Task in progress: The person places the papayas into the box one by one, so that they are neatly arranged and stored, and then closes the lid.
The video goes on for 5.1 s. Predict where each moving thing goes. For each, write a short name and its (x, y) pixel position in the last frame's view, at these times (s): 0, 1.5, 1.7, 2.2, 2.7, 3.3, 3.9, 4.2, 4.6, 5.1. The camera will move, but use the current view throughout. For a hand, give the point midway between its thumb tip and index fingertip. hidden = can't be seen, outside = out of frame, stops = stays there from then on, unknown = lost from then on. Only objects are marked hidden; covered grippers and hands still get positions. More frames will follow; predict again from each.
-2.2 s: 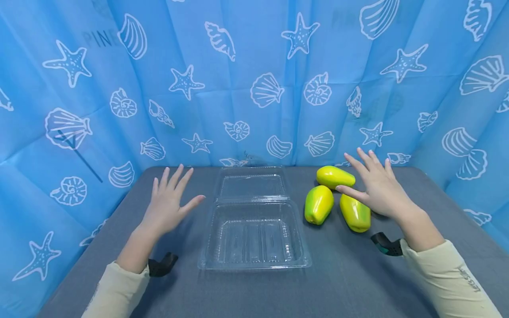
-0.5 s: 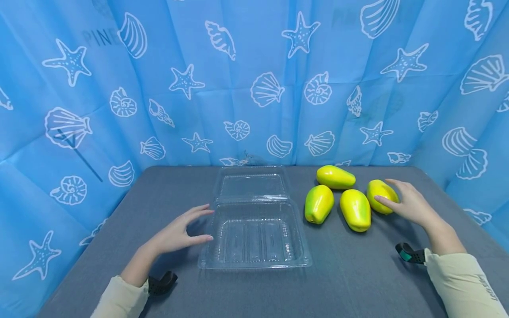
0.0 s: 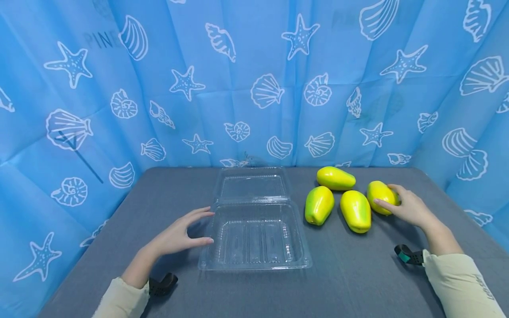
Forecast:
yellow-green papaya: (383, 198) (380, 181) (374, 176) (352, 176) (327, 183) (301, 190) (273, 194) (262, 196) (250, 199) (244, 209)
right hand: (388, 193) (386, 178) (381, 176) (361, 177) (337, 185) (312, 191) (284, 195) (272, 197) (260, 200) (253, 209)

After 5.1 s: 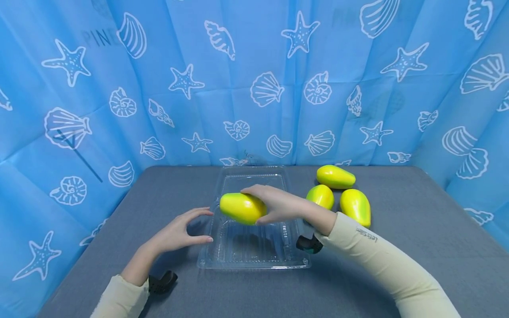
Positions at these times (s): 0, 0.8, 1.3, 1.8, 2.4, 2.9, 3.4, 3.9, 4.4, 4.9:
yellow-green papaya: (243, 208) (234, 216) stops
right hand: (253, 208) (244, 216) (244, 218) (243, 219) (246, 209) (276, 193) (317, 187) (354, 186) (367, 196) (364, 206)

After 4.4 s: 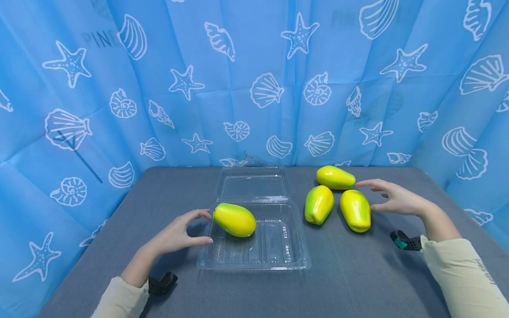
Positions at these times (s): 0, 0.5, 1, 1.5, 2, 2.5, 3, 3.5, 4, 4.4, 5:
yellow-green papaya: (355, 211) (355, 212) (354, 211) (355, 211) (355, 203) (348, 199) (339, 198) (322, 200) (299, 208) (285, 214) (265, 219)
right hand: (367, 197) (364, 207) (361, 208) (360, 209) (362, 201) (354, 198) (345, 198) (329, 199) (306, 208) (291, 213) (271, 219)

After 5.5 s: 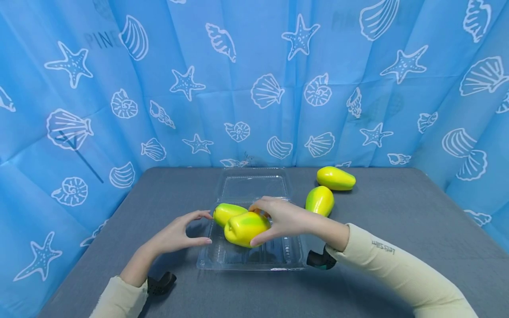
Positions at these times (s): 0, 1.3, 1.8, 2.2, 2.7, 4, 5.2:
yellow-green papaya: (247, 230) (232, 245) stops
right hand: (255, 227) (239, 244) (236, 243) (237, 243) (245, 235) (312, 196) (321, 211)

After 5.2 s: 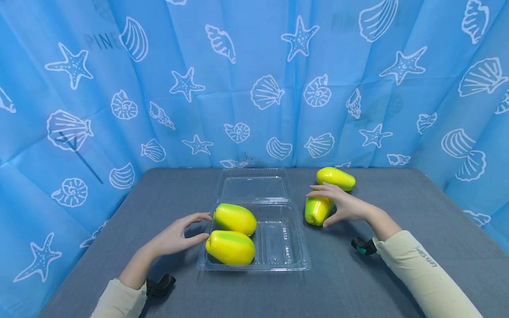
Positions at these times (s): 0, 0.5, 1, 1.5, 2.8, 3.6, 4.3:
yellow-green papaya: (318, 208) (319, 208) (320, 205) (319, 201) (312, 194) (302, 195) (291, 202)
right hand: (321, 211) (320, 211) (321, 207) (321, 203) (314, 195) (305, 195) (293, 198)

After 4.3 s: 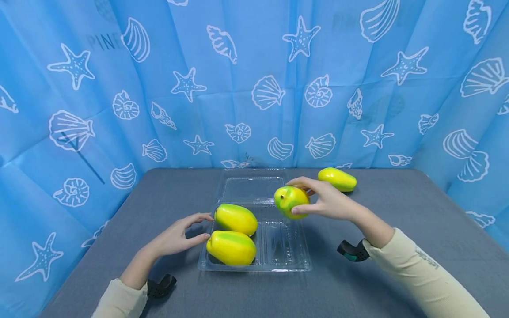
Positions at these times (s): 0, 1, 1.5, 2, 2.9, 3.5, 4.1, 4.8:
yellow-green papaya: (292, 202) (280, 206) (276, 210) (274, 213) (272, 217) stops
right hand: (294, 199) (281, 201) (276, 205) (274, 207) (271, 212) (270, 212) (268, 212) (272, 210)

